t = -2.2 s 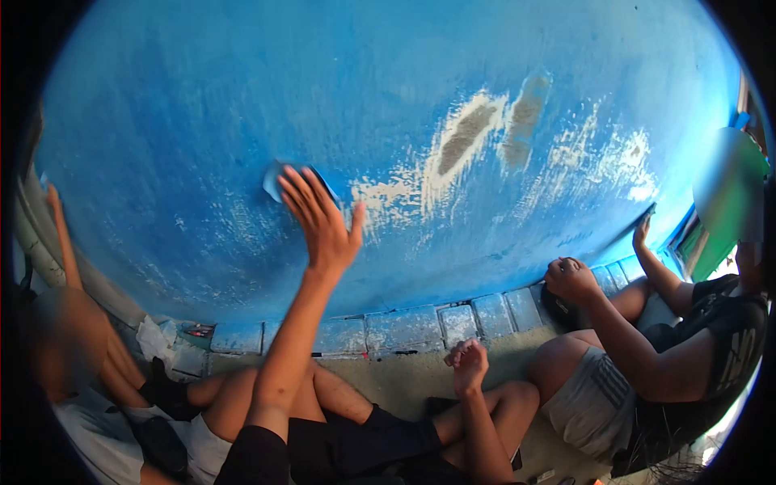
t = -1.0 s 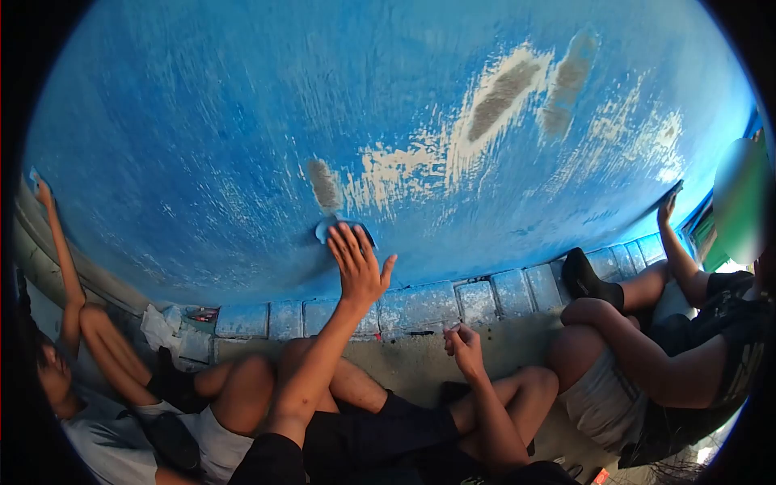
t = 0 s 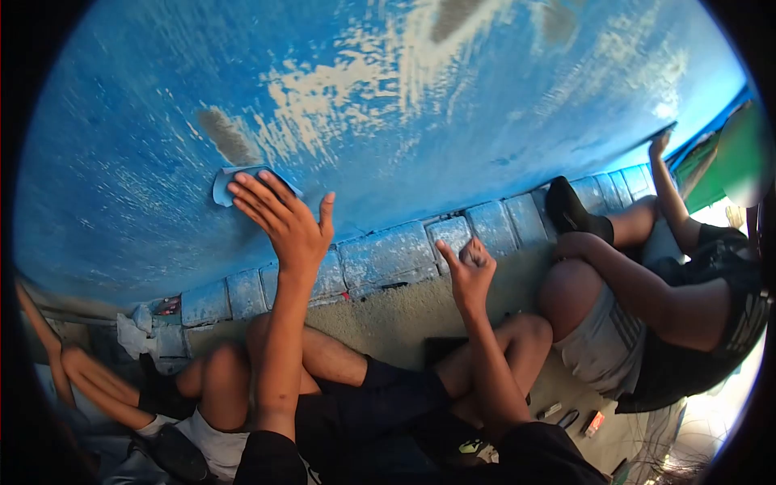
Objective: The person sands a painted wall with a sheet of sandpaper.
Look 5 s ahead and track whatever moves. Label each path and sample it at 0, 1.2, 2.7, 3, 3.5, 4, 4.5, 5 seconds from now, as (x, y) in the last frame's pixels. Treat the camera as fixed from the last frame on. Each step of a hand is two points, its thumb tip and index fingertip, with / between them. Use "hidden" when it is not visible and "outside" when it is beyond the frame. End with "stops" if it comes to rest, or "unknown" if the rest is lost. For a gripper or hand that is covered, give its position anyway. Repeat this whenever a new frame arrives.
folded blue sandpaper sheet: (251, 187) (263, 210) (263, 179) (113, 24) (226, 118) (282, 168) (285, 98) (381, 264)
left hand: (332, 194)/(263, 173) (323, 218)/(271, 197) (335, 222)/(281, 174) (251, 15)/outside (331, 145)/(241, 93) (328, 194)/(291, 152) (317, 144)/(322, 100) (358, 270)/(362, 260)
right hand: (443, 244)/(470, 267) (390, 302)/(395, 309) (390, 313)/(393, 309) (389, 308)/(395, 303) (390, 304)/(396, 301) (389, 300)/(395, 298) (390, 300)/(395, 300) (421, 250)/(411, 249)

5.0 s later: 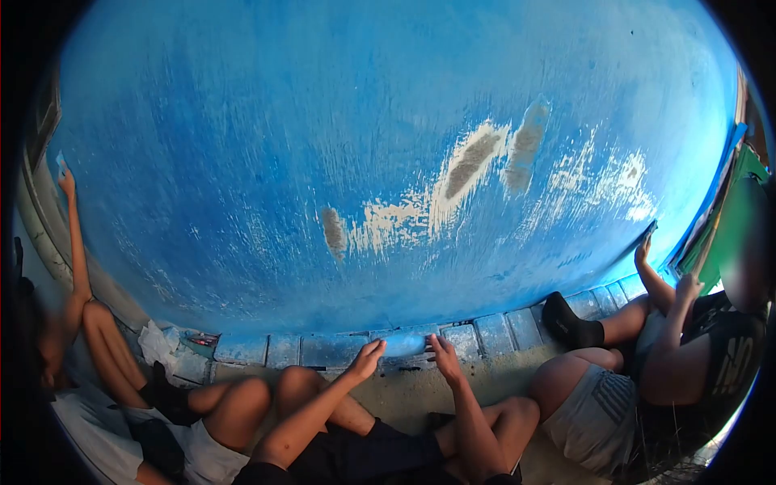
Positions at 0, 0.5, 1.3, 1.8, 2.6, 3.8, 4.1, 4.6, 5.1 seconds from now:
folded blue sandpaper sheet: (403, 344) (399, 358) (402, 363) (403, 362) (405, 363) (444, 191) (440, 207) (440, 194) (438, 209)
left hand: (385, 344)/(388, 341) (379, 344)/(389, 352) (381, 348)/(395, 363) (375, 345)/(396, 363) (365, 346)/(387, 358) (371, 340)/(397, 358) (368, 338)/(393, 360) (395, 358)/(392, 390) (400, 368)/(387, 395)
right hand: (434, 335)/(427, 338) (417, 345)/(405, 354) (412, 348)/(403, 361) (420, 341)/(402, 355) (423, 345)/(404, 355) (423, 218)/(437, 188) (419, 234)/(433, 204) (421, 221)/(438, 190) (417, 235)/(434, 204)

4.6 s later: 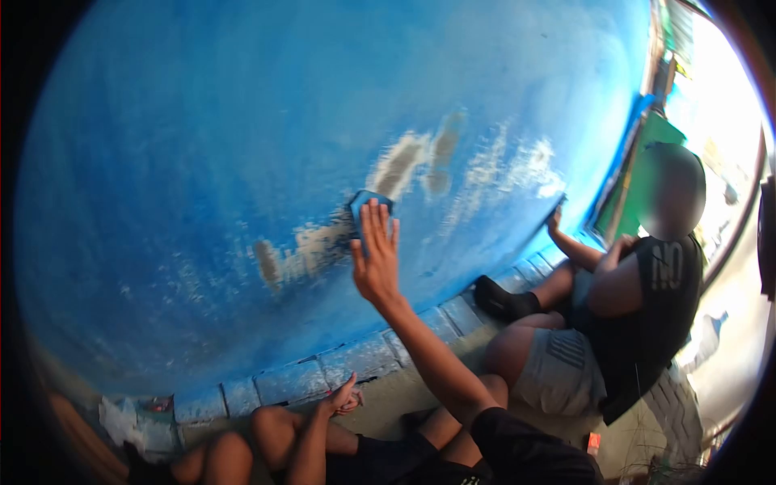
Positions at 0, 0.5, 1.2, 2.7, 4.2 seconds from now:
left hand: (353, 374)/(361, 405) (361, 381)/(358, 411) (367, 399)/(351, 412) stops

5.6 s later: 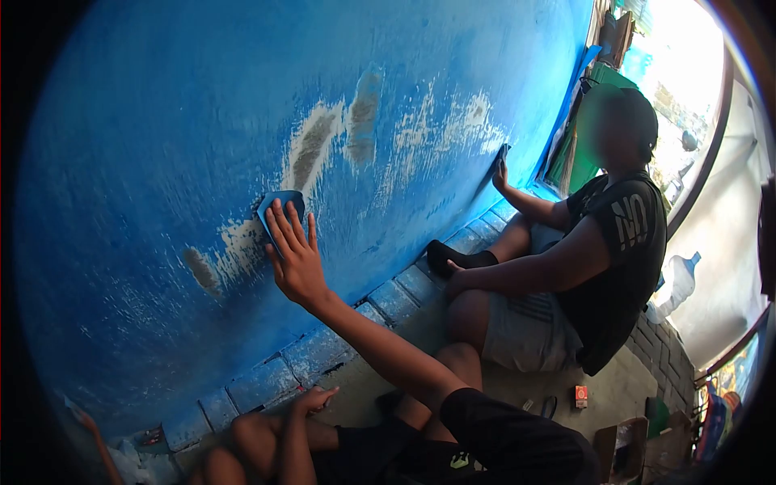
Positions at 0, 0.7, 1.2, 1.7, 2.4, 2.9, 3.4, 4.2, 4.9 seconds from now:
folded blue sandpaper sheet: hidden (274, 245) (251, 196) (267, 236) (336, 358) (326, 385) (320, 360) stops
left hand: (338, 387)/(324, 404) (341, 396)/(351, 385) (348, 387)/(331, 401) (346, 382)/(330, 399) (282, 384)/(273, 404) (320, 402)/(305, 416) (318, 411)/(311, 417) (317, 411)/(313, 403) (320, 408)/(317, 402)

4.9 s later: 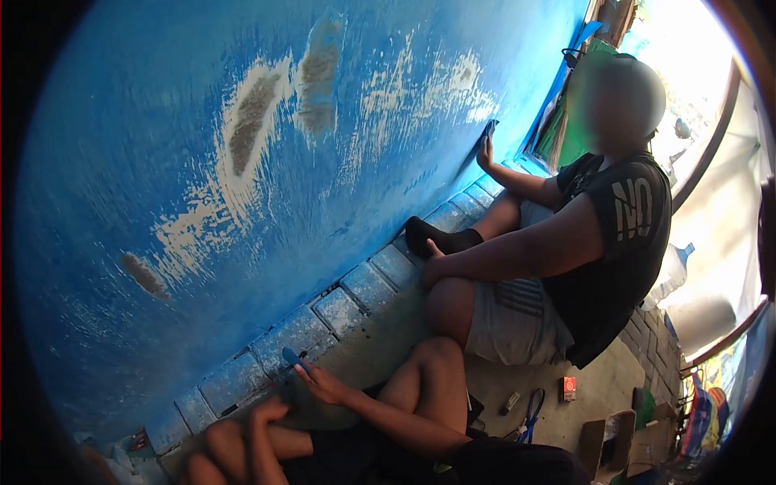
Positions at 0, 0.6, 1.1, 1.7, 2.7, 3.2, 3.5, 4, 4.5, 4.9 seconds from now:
folded blue sandpaper sheet: (293, 359) (292, 364) (292, 366) (330, 279) (220, 194) (208, 248) (144, 219) (143, 229) (140, 247) (138, 260)
left hand: (293, 406)/(292, 399) (288, 407)/(287, 399) (290, 406)/(287, 404) (290, 385)/(282, 394) (293, 392)/(281, 401) stops
right hand: (298, 367)/(295, 356) (296, 371)/(292, 363) (295, 374)/(291, 375) (321, 303)/(329, 285) (208, 233)/(217, 189) (200, 286)/(204, 244) (140, 268)/(138, 218) (138, 273)/(139, 224) unknown

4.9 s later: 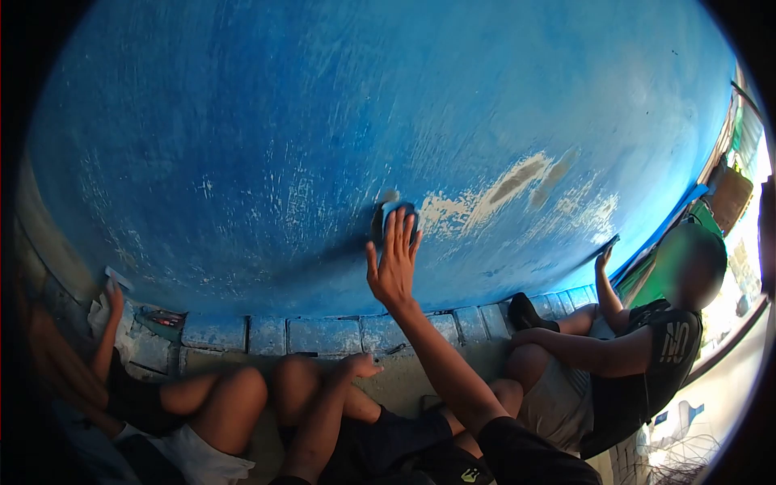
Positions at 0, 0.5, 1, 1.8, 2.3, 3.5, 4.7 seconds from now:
folded blue sandpaper sheet: (413, 203) (397, 209) hidden hidden (392, 202) (389, 201) (465, 194)

